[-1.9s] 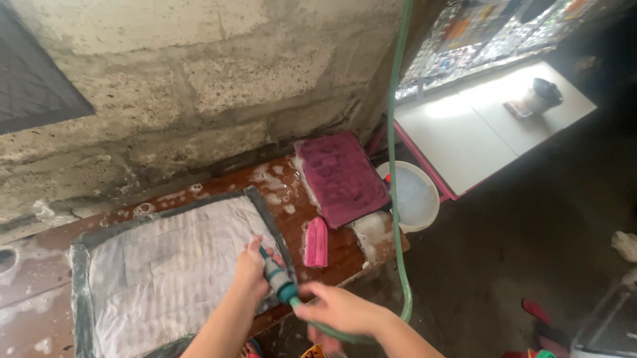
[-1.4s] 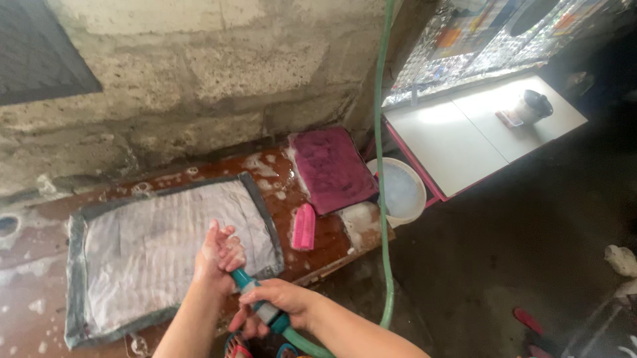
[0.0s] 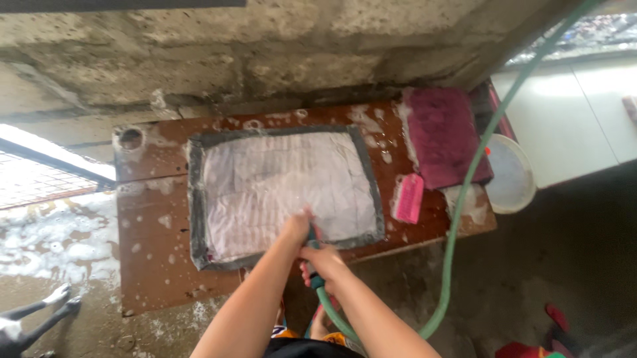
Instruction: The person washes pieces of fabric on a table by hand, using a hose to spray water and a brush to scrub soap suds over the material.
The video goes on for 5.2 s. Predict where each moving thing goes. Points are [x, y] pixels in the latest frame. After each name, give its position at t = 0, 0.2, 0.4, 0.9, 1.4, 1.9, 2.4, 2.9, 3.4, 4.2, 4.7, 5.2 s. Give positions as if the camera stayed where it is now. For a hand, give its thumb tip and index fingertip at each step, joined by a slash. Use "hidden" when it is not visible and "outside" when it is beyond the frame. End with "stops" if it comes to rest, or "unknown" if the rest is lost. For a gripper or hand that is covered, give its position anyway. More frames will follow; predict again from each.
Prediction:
green hose with teal spray nozzle: [315, 265] [315, 265] [316, 268] [328, 267] [327, 270] [312, 280] [321, 276] [346, 271] [376, 275] [344, 279] [300, 278] [268, 275]
left hand: [303, 205]/[312, 221] [307, 213]/[315, 223] [308, 218]/[315, 227] [319, 224]/[322, 230] [323, 238]/[320, 249] [304, 246]/[314, 260] [322, 241]/[329, 258] [343, 237]/[351, 251] [361, 241]/[369, 241] [289, 243]/[279, 230] [270, 238]/[267, 220] [227, 237]/[216, 220]
right hand: [296, 250]/[300, 258] [302, 251]/[306, 259] [319, 226]/[315, 249] [316, 246]/[317, 251] [318, 251]/[323, 263] [292, 210]/[290, 181] [327, 211]/[320, 191] [356, 240]/[357, 225] [374, 282]/[371, 282] [338, 292]/[344, 263] [298, 291]/[296, 263] [265, 290]/[263, 263]

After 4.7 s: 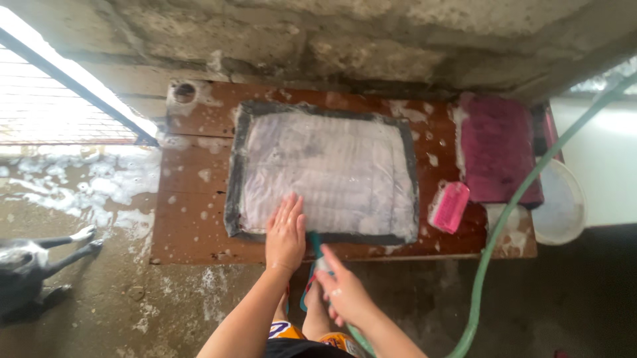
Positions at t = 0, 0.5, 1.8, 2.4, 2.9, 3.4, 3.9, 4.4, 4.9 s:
green hose with teal spray nozzle: [322, 264] [292, 251] [306, 187] [365, 215] [415, 243] [412, 241] [403, 248] [356, 232] [303, 237]
white and navy cloth mat with gray border: [323, 174] [323, 174] [331, 185] [323, 175] [351, 171] [357, 170] stops
pink scrub brush: [450, 207] [450, 207] [450, 207] [450, 207] [450, 207] [450, 207] [450, 211] [391, 189] [355, 180]
left hand: [300, 216]/[301, 198] [259, 204]/[252, 186] [289, 149]/[288, 142] [332, 177]/[329, 146] [400, 193]/[397, 163] [406, 238]/[399, 239] [409, 235]/[402, 246] [359, 221]/[352, 234] [304, 226]/[303, 240]
right hand: [319, 276]/[321, 247] [288, 265]/[289, 239] [300, 191]/[310, 176] [363, 218]/[369, 202] [415, 247]/[417, 231] [416, 238]/[423, 219] [434, 219]/[469, 201] [382, 208]/[396, 180] [366, 192]/[375, 172]

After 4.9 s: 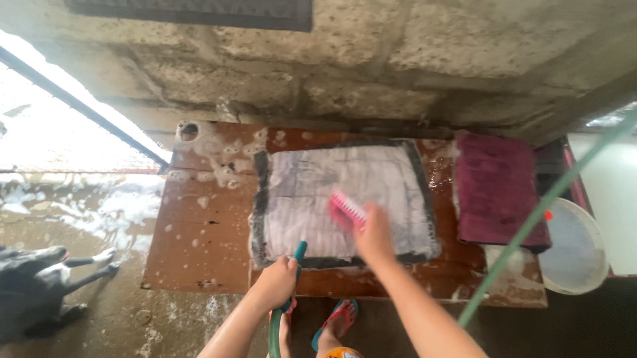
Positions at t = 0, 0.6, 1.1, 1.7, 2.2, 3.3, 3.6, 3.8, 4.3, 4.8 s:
green hose with teal spray nozzle: [293, 268] [277, 272] [273, 273] [279, 281] [299, 265] [333, 290] [327, 290] [325, 289] [322, 290] [316, 287]
pink scrub brush: [347, 212] [324, 223] [331, 215] [301, 211] [293, 200] stops
left hand: [293, 258]/[294, 272] [278, 257]/[278, 272] [275, 262]/[275, 276] [281, 275]/[279, 287] [306, 259]/[302, 272] [341, 284]/[340, 292] [337, 286]/[327, 286] [336, 286]/[325, 281] [333, 284]/[322, 293] [326, 280]/[315, 292]
right hand: [358, 224]/[367, 204] [326, 239]/[340, 213] [326, 235]/[343, 210] [307, 226]/[311, 193] [311, 232]/[320, 220] [336, 256]/[328, 268] [329, 260]/[319, 272] [323, 257]/[323, 269] [318, 260]/[315, 269] [314, 259]/[309, 267]

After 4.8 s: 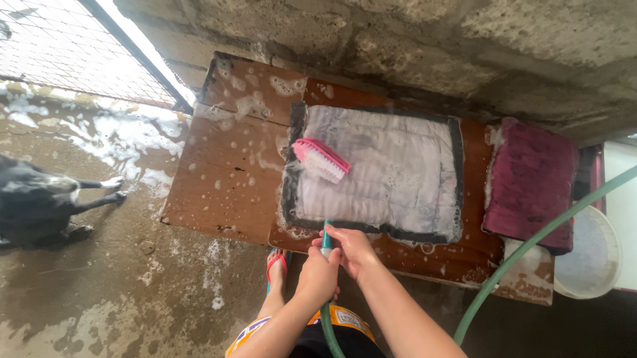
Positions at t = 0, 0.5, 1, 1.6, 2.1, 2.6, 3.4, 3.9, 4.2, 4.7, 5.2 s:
green hose with teal spray nozzle: [326, 254] [341, 249] [394, 276] [381, 299] [398, 311] [430, 322] [405, 334] [340, 310] [321, 302] [318, 282] [326, 257]
white and navy cloth mat with gray border: [374, 171] [374, 171] [374, 171] [374, 171] [374, 171] [372, 178] [373, 174] [390, 177] [372, 182] [372, 182] [371, 175]
pink scrub brush: [321, 160] [321, 160] [321, 160] [321, 160] [321, 160] [321, 160] [321, 160] [321, 160] [311, 157] [298, 152] [227, 144]
left hand: [340, 250]/[325, 259] [352, 244]/[344, 246] [394, 258]/[390, 270] [391, 266]/[386, 270] [403, 277]/[406, 281] [390, 248]/[406, 233] [320, 224]/[325, 211] [348, 198]/[348, 194] [329, 189]/[339, 180] [288, 166]/[286, 159] [297, 215]/[310, 200]
right hand: [329, 226]/[322, 234] [348, 223]/[337, 230] [396, 287]/[407, 258] [377, 306]/[404, 288] [402, 321]/[418, 299] [429, 326]/[433, 313] [403, 341]/[404, 325] [335, 317]/[343, 301] [315, 303]/[324, 292] [311, 287]/[323, 275] [320, 259]/[337, 239]

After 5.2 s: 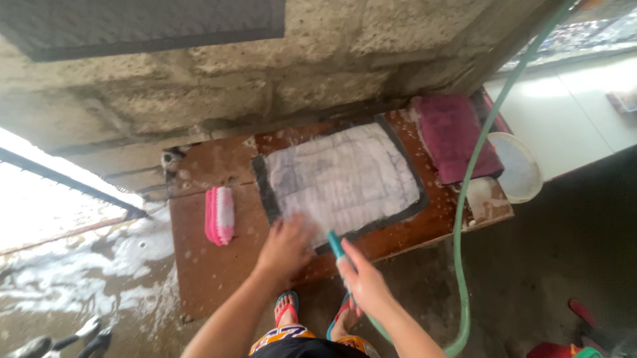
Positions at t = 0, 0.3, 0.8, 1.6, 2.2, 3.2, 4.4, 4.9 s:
green hose with teal spray nozzle: [342, 261] [384, 266] [416, 243] [414, 226] [380, 238] [353, 235] [372, 255] [369, 249]
white and navy cloth mat with gray border: [340, 182] [337, 186] [332, 199] [346, 202] [349, 193] [344, 179] [347, 188] [345, 176]
left hand: [300, 245]/[303, 228] [325, 244]/[323, 230] [384, 202]/[379, 172] [390, 188]/[381, 161] [337, 179]/[321, 160] [323, 207]/[316, 198] [353, 229]/[362, 232] [338, 200]/[333, 192]
right hand: [340, 264]/[343, 243] [385, 270]/[383, 250] [418, 244]/[414, 234] [416, 226]/[409, 213] [382, 241]/[376, 225] [350, 239]/[353, 241] [373, 245]/[374, 256] [369, 247]/[373, 256]

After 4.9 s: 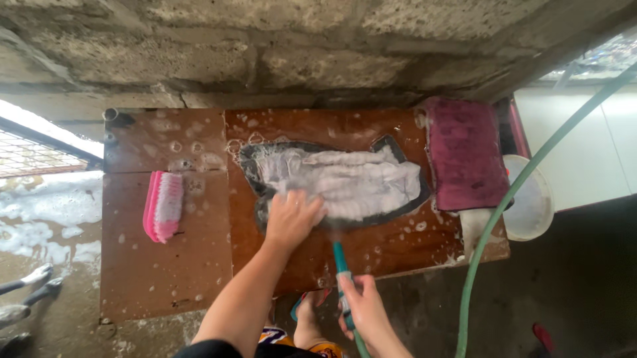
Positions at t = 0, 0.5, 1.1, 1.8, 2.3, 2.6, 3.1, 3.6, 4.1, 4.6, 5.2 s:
green hose with teal spray nozzle: [344, 277] [341, 250] [382, 280] [421, 251] [401, 251] [384, 251] [388, 253] [387, 274] [386, 272] [365, 253] [353, 222]
white and navy cloth mat with gray border: [335, 185] [344, 187] [386, 190] [395, 189] [370, 189] [369, 186] [373, 191] [385, 162] [334, 149] [317, 181] [320, 181]
left hand: [322, 212]/[318, 201] [316, 190]/[300, 173] [401, 178]/[396, 164] [402, 191]/[391, 174] [372, 181]/[338, 176] [383, 179]/[381, 149] [379, 173]/[371, 157] [404, 179]/[394, 169] [321, 144]/[298, 144] [340, 184]/[328, 156] [329, 165]/[316, 165]
right hand: [344, 277]/[347, 284] [341, 249]/[342, 258] [381, 278]/[383, 288] [424, 249]/[422, 259] [406, 250]/[401, 254] [388, 250]/[383, 242] [393, 255]/[389, 244] [391, 271]/[385, 263] [389, 272]/[383, 261] [369, 251]/[368, 231] [356, 219]/[353, 204]

